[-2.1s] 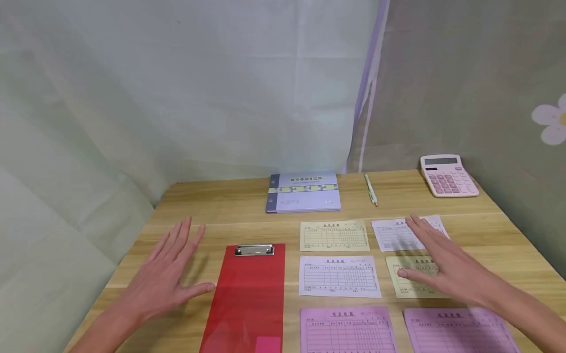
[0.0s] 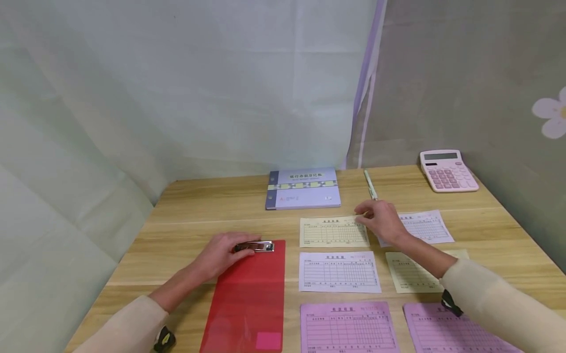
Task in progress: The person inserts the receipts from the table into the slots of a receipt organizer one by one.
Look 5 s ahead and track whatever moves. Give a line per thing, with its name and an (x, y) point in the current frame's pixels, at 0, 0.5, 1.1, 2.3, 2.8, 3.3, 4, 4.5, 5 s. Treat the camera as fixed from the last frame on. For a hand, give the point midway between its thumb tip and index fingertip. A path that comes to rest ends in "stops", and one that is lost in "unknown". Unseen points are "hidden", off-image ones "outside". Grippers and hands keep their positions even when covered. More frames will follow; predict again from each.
yellow receipt: (334, 232) (334, 232) (330, 229) (278, 264) (254, 283) (255, 278) (252, 280) (249, 277) (247, 268)
right hand: (347, 216) (347, 215) (343, 210) (296, 233) (269, 254) (268, 252) (265, 252) stops

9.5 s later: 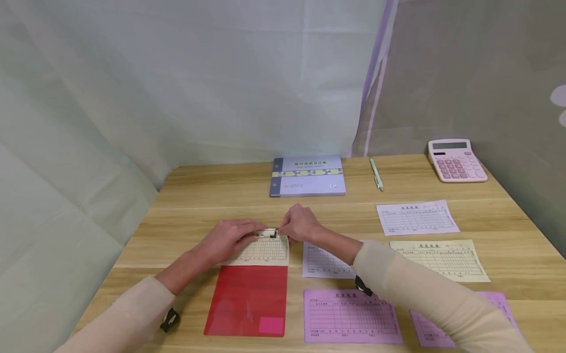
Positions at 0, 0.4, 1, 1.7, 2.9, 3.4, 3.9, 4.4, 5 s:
white receipt: (332, 262) (332, 262) (332, 262) (332, 262) (332, 262) (344, 262) (346, 260) (336, 251) (300, 255)
right hand: (270, 234) (270, 235) (270, 234) (301, 207) (355, 243) (359, 245) (358, 240) (350, 230) (317, 231)

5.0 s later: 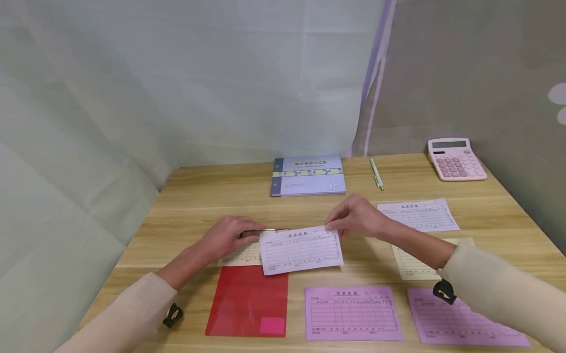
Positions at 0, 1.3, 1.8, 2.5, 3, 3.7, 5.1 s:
white receipt: (301, 250) (258, 261) (257, 259) (254, 253) stops
right hand: (317, 229) (271, 240) (271, 239) (271, 236) (271, 235) (272, 235) (274, 241)

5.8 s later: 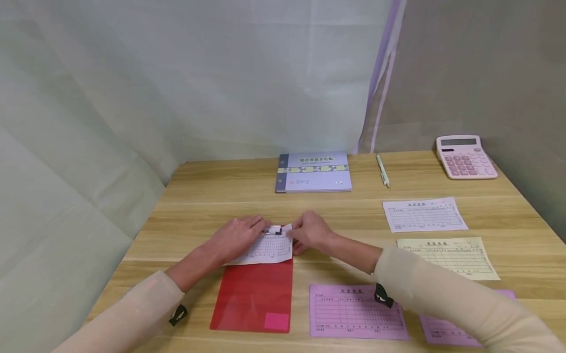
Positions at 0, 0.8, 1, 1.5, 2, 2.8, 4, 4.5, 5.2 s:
pink receipt: (357, 312) (357, 312) (357, 312) (357, 312) (357, 312) (357, 312) (357, 312) (356, 299) (351, 292)
right hand: (277, 239) (278, 238) (278, 239) (278, 239) (281, 241) (329, 247) (375, 294) (371, 289) (371, 278)

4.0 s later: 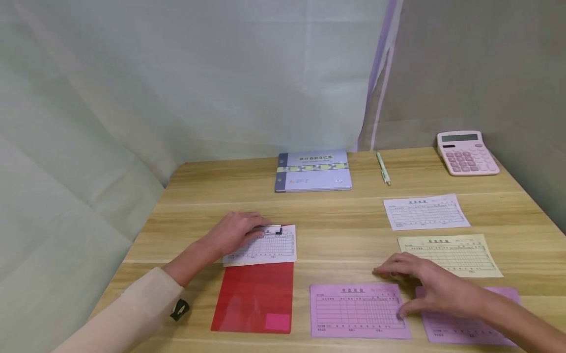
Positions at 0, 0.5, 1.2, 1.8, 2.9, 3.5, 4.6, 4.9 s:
pink receipt: (358, 311) (357, 298) (353, 292) (338, 265) (266, 255) (261, 254) stops
right hand: (376, 293) (373, 288) (372, 277) (362, 252) (286, 243) (281, 243) stops

